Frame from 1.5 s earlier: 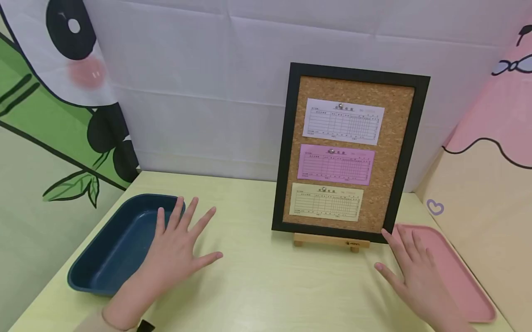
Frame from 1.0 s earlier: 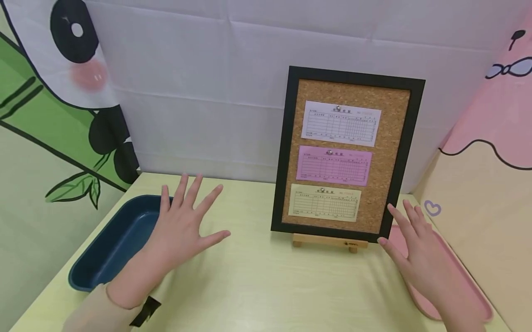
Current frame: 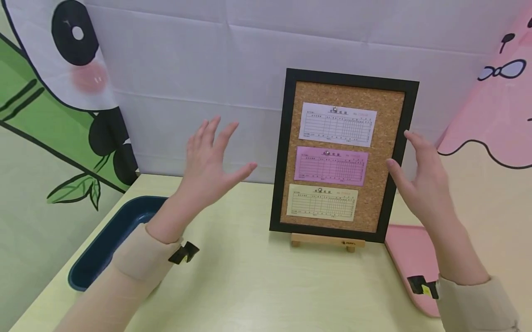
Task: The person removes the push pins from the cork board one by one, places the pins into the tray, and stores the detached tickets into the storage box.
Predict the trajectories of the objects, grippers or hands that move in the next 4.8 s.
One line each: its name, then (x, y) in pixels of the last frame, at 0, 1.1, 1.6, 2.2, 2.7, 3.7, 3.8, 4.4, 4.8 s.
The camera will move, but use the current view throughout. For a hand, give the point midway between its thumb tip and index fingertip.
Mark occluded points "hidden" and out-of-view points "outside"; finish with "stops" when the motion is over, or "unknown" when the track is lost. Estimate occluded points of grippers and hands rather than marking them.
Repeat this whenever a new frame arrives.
left hand: (240, 145) (295, 119) (301, 111) (303, 115) (301, 118) (299, 122) (299, 120) (302, 133) (297, 134)
right hand: (388, 147) (344, 104) (333, 106) (329, 107) stops

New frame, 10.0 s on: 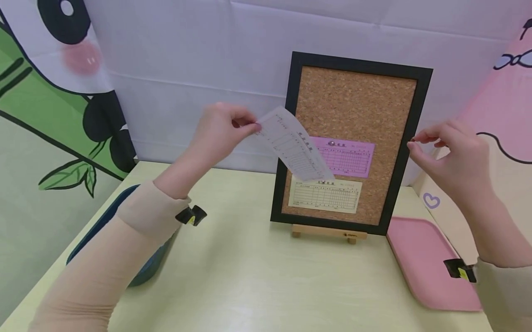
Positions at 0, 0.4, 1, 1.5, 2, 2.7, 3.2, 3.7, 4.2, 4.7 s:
white paper ticket: (293, 147) (272, 151) (244, 171) hidden (175, 187) (142, 204) (134, 224) (142, 234) (143, 239) (146, 240)
metal push pin: (411, 140) (423, 160) (434, 182) (434, 196) (431, 207) (428, 216) (421, 222) (414, 234) (412, 246) (411, 247)
left hand: (253, 129) (229, 138) (193, 150) (165, 154) (135, 159) (111, 175) (115, 191) (128, 201) (133, 207) (141, 209)
right hand: (407, 143) (418, 163) (428, 185) (429, 200) (426, 209) (420, 219) (414, 223) (406, 235) (402, 247) (401, 248)

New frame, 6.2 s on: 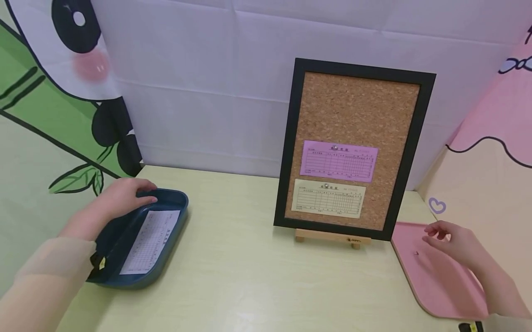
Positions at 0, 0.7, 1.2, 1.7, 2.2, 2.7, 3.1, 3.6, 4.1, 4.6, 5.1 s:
left hand: (152, 194) (161, 179) (172, 172) (189, 165) (213, 167) (237, 172) (254, 173) (275, 170) (290, 164) (295, 160) (298, 161)
right hand: (415, 235) (424, 212) (418, 201) (405, 191) (386, 187) (372, 179) (356, 172) (343, 157) (335, 148) (332, 147) (331, 148)

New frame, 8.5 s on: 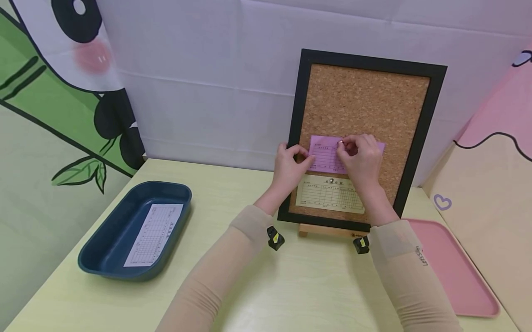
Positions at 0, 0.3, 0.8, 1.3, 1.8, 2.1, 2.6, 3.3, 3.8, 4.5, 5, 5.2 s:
pink paper ticket: (338, 157) (339, 157) (341, 156) (341, 156) (336, 154) (329, 149) (324, 147) (313, 150) (303, 152) (276, 166) (245, 174) (232, 175)
metal push pin: (341, 142) (342, 142) (346, 143) (354, 142) (362, 142) (368, 141) (385, 143) (410, 150) (427, 155) (446, 170) (454, 186) (454, 190)
left hand: (304, 158) (304, 158) (304, 158) (300, 160) (294, 158) (288, 153) (284, 151) (272, 151) (258, 149) (230, 154) (201, 158) (187, 158)
right hand: (336, 141) (336, 141) (341, 143) (347, 143) (357, 142) (365, 140) (380, 144) (407, 149) (423, 156) (442, 172) (446, 187) (447, 192)

